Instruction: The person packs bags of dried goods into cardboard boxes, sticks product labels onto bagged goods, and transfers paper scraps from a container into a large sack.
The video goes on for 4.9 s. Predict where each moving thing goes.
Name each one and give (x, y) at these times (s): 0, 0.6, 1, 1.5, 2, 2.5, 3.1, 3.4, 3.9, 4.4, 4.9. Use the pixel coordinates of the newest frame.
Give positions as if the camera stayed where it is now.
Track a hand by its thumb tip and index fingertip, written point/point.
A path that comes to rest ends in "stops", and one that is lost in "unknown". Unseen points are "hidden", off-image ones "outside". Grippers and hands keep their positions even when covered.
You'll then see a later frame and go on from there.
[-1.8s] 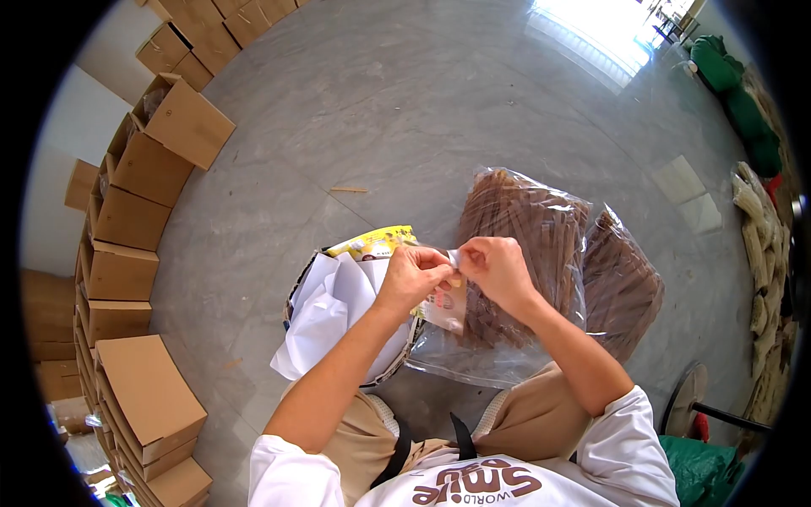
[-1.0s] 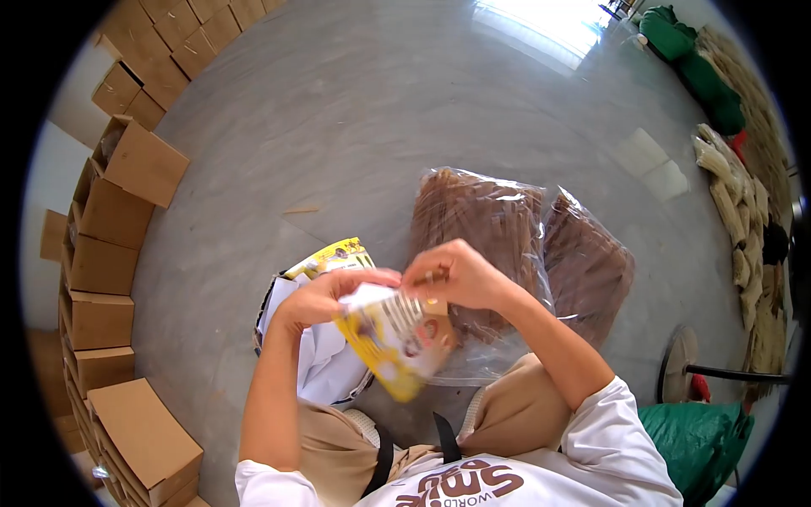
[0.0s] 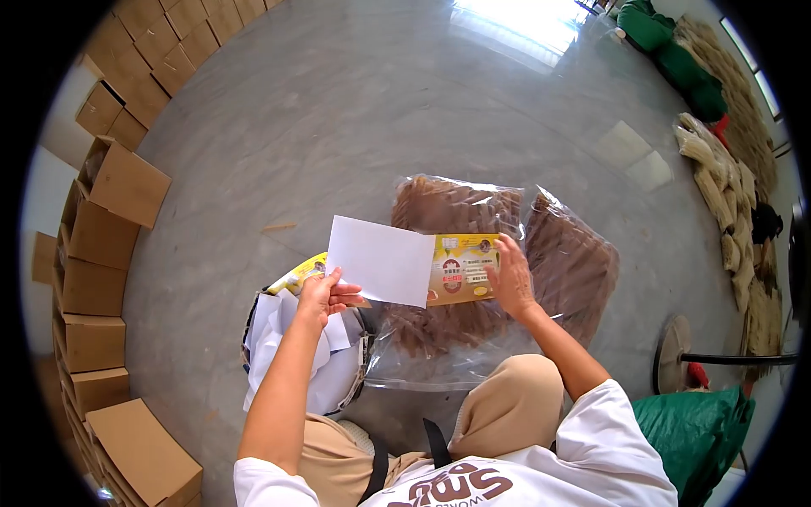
yellow product label: (463, 269) (455, 266) (446, 267) (464, 260) stops
yellow product label: (302, 274) (302, 274) (302, 274) (302, 274) (320, 261) (319, 278) (368, 320) (298, 271) (298, 284) (380, 353) (380, 353)
white backing sheet: (380, 261) (312, 247) (325, 300) (323, 348) (304, 327) (288, 318) (325, 335) (341, 345) (351, 351) stops
left hand: (339, 268)/(343, 278) (271, 250)/(274, 265) (289, 261)/(288, 259) (329, 331)/(343, 323) (291, 273)/(300, 271) (277, 243)/(281, 243) (330, 264)/(335, 268) (348, 276)/(354, 278) (360, 284)/(366, 284) stops
right hand: (489, 269)/(500, 242) (419, 291)/(411, 257) (466, 262)/(480, 229) (398, 258)/(396, 228) (355, 255)/(360, 254) (362, 267)/(364, 256) (367, 280)/(367, 273) (360, 277)/(355, 270) (371, 284)/(368, 282) (377, 288)/(383, 285) (381, 292)/(383, 287)

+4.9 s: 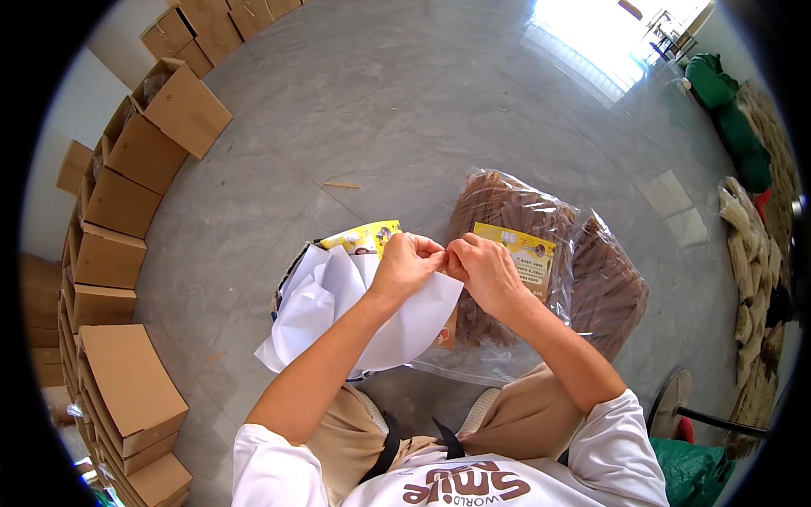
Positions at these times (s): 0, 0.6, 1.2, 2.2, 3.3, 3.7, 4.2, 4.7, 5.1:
yellow product label: (444, 323) (439, 287) (485, 307) (587, 324) (611, 321) (600, 316) stops
white backing sheet: (416, 319) (395, 301) (413, 315) (521, 333) (477, 305) (390, 278) (336, 306) hidden hidden
white backing sheet: hidden (447, 243) (415, 264) (522, 313) (499, 272) (385, 268) (340, 287) (355, 283) (364, 298)
stack of yellow labels: (362, 238) (362, 238) (362, 238) (362, 238) (362, 238) (362, 238) (362, 238) (369, 245) (375, 251)
left hand: (444, 253)/(444, 256) (433, 257)/(435, 257) (461, 297)/(475, 260) (581, 304)/(577, 307) (510, 254)/(504, 265) (379, 223)/(374, 217) (330, 259)/(330, 265) (334, 290)/(326, 281) (261, 245)/(258, 239)
right hand: (459, 265)/(461, 261) (499, 239)/(489, 220) (498, 278)/(495, 265) (619, 307)/(617, 309) (602, 308)/(625, 301) (569, 308)/(575, 288) (480, 272)/(472, 246) (383, 302)/(371, 294) (411, 265)/(408, 256)

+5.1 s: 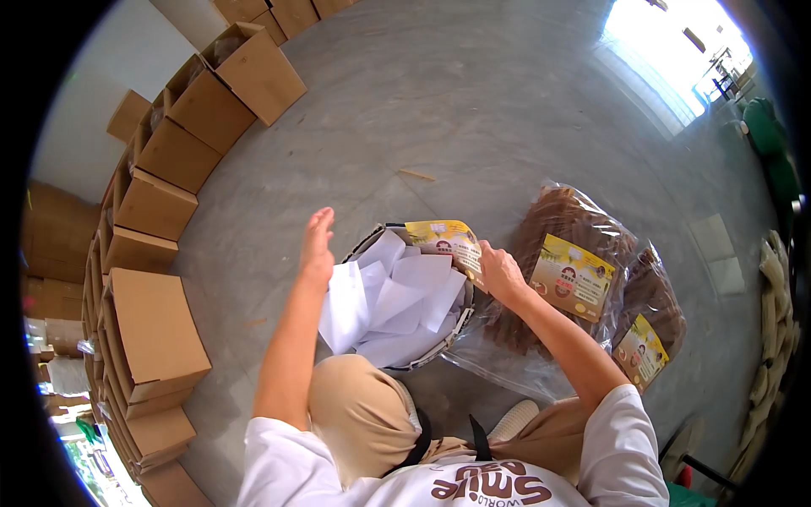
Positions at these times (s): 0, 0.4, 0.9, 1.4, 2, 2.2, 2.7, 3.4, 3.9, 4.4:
stack of yellow labels: (450, 245) (436, 253) (450, 252) stops
small white paper scrap: (283, 336) (283, 336) (283, 336) (284, 417) (319, 348) (300, 344) (375, 296) hidden hidden hidden
white paper sheet: (343, 308) (320, 322) (321, 353) (321, 353) (300, 336) (295, 346) (384, 293) (396, 284) stops
left hand: (337, 218)/(332, 212) (325, 311)/(285, 297) (296, 366)/(272, 367) (306, 421)/(293, 419) (349, 363)/(315, 341) (330, 356)/(311, 335) (368, 335)/(391, 321) (373, 341)/(368, 280) (448, 261)/(464, 230) (525, 376)/(542, 361)
right hand: (485, 265)/(484, 255) (464, 276)/(463, 264) (478, 277)/(476, 246) (497, 281)/(493, 253) (496, 290)/(492, 265) (498, 286)/(493, 260) (486, 294)/(481, 266) (516, 276)/(510, 246) (644, 371)/(662, 365) (576, 443)/(569, 443)

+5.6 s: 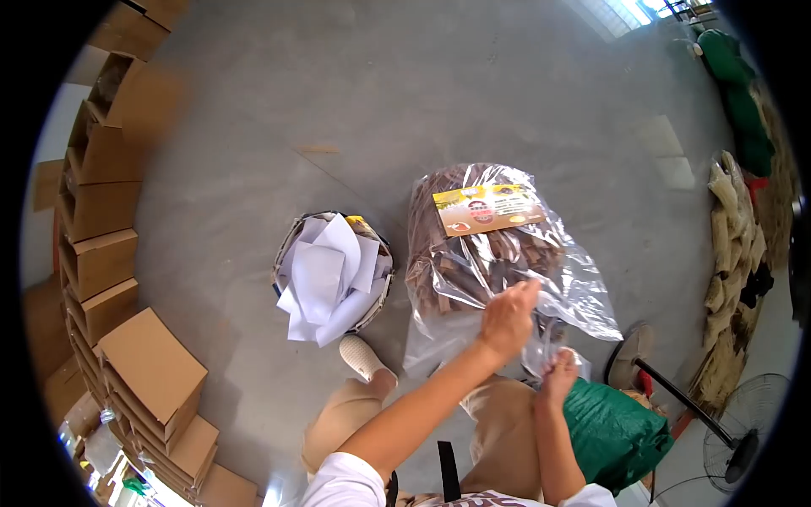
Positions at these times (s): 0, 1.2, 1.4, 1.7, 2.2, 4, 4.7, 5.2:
clear bag of brown noodles: (488, 241) outside outside outside outside outside outside (180, 502)
clear bag of brown noodles: (547, 345) (503, 360) (439, 389) (333, 435) (221, 497) (100, 434) (115, 424) (115, 424)
yellow product label: (488, 209) outside hidden hidden hidden hidden hidden hidden
left hand: (525, 302)/(531, 295) outside outside outside outside outside outside unknown
right hand: (568, 348)/(557, 354) (578, 453)/(578, 457) outside outside outside unknown

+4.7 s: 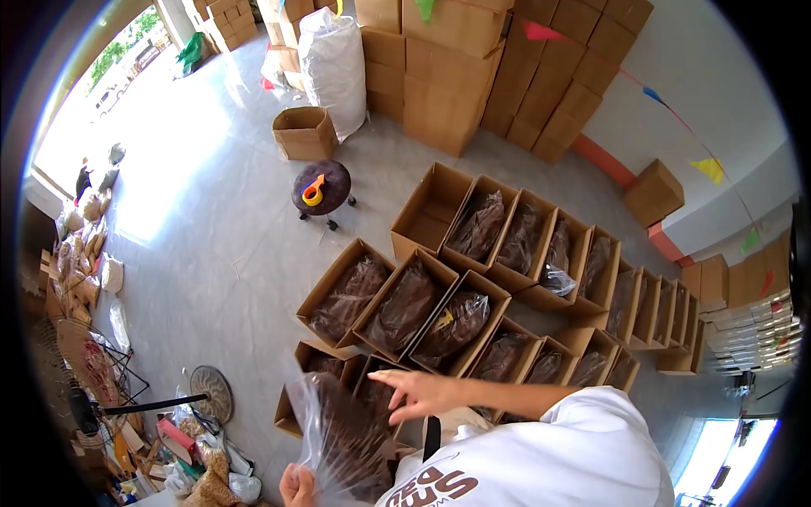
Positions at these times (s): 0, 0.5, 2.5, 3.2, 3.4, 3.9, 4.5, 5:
clear bag of brown noodles: (340, 437) (403, 357) (449, 205) (449, 205) (449, 205) (449, 205) hidden hidden
yellow product label: hidden (375, 378) (448, 400) hidden hidden hidden hidden hidden
left hand: (306, 473)/(299, 464) (383, 418)/(381, 423) (342, 481)/(329, 466) (320, 469)/(315, 460) (355, 474)/(348, 467) (488, 501)/(482, 483) (564, 460)/(561, 455) (626, 475)/(625, 464)
right hand: (395, 419)/(375, 373) (401, 386)/(381, 366) (708, 488)/outside unknown

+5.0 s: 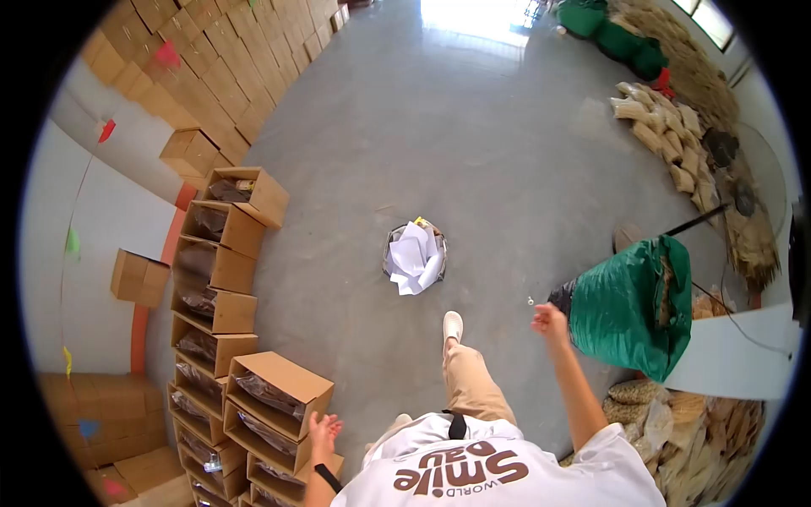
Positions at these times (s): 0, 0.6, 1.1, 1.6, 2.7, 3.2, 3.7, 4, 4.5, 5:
round container of paper scraps: (416, 255) (416, 255) (415, 260) (369, 299) outside outside outside outside outside outside
stack of yellow labels: (422, 223) (422, 223) (425, 224) (354, 260) outside outside outside outside outside outside
white paper sheet: hidden (406, 248) (413, 261) (359, 306) outside outside outside outside outside outside
left hand: (327, 416)/(316, 411) (413, 361)/(392, 350) (405, 358)/(388, 351) (401, 376)/(398, 381) outside outside outside outside outside outside
right hand: (544, 304)/(537, 306) (452, 267)/(451, 267) (443, 278)/(445, 276) (425, 298)/(424, 296) outside outside outside outside outside outside

